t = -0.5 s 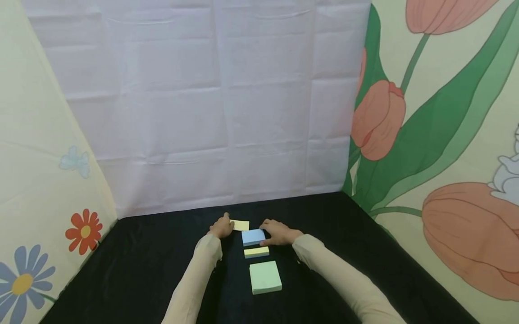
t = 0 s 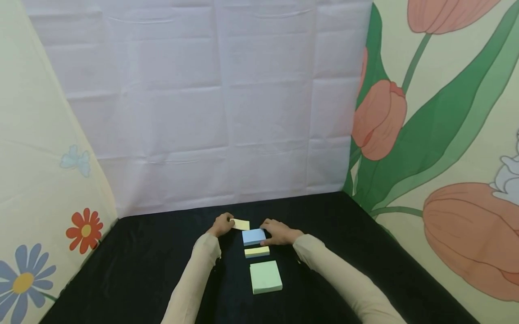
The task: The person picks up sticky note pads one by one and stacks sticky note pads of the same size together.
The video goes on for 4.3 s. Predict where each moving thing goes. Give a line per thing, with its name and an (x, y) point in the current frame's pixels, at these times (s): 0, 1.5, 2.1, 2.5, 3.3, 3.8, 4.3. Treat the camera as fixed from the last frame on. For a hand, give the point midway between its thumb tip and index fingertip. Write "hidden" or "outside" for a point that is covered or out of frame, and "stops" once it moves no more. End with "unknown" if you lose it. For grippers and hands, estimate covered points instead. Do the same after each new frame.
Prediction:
left hand: (245, 219) (247, 232) (246, 233) (245, 230) (243, 228) (247, 229) (250, 230)

